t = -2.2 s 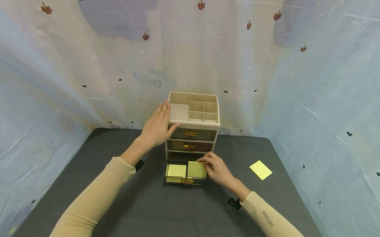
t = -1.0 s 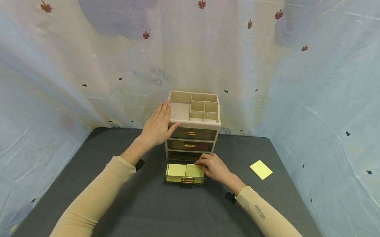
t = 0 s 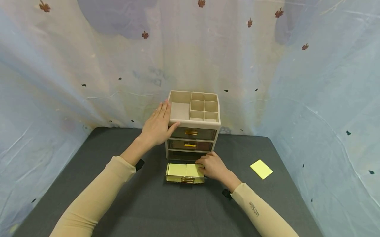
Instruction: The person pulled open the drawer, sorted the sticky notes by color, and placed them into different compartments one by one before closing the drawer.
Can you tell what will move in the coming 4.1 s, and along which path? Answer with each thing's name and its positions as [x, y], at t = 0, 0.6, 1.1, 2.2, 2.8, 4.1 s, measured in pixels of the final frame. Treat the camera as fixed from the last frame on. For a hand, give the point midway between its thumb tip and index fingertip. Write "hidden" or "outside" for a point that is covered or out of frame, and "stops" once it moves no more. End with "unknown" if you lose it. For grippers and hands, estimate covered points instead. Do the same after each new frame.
right hand: [194, 167] [194, 168] [194, 165] [219, 159] [241, 161] [261, 168]

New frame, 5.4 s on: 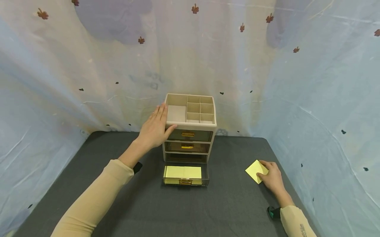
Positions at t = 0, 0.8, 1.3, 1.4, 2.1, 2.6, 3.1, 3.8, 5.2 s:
yellow sticky note pad: [256, 171] [255, 172] [250, 168] [248, 166] [234, 161] [224, 160] [213, 161] [200, 165] [185, 172]
right hand: [257, 168] [258, 166] [253, 162] [252, 161] [236, 156] [224, 155] [214, 156] [200, 158] [182, 170]

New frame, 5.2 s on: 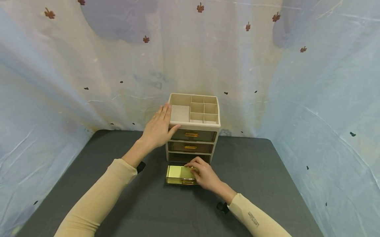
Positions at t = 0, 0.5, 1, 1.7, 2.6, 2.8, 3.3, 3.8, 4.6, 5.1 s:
right hand: [185, 170] [184, 168] [184, 166] [185, 168] [184, 166] [184, 165] [182, 171] [179, 184] [180, 188] [183, 185]

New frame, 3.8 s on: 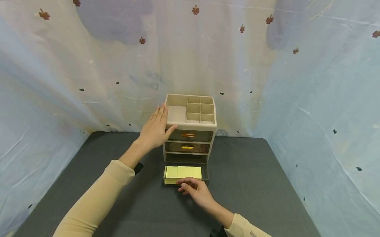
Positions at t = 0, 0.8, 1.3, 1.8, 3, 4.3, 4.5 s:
translucent drawer with gold handle: [186, 176] [186, 176] [186, 176] [186, 175] [185, 169] [187, 161] [187, 160]
right hand: [177, 184] [178, 189] [181, 185] [181, 184] [180, 175] [182, 165] [182, 164]

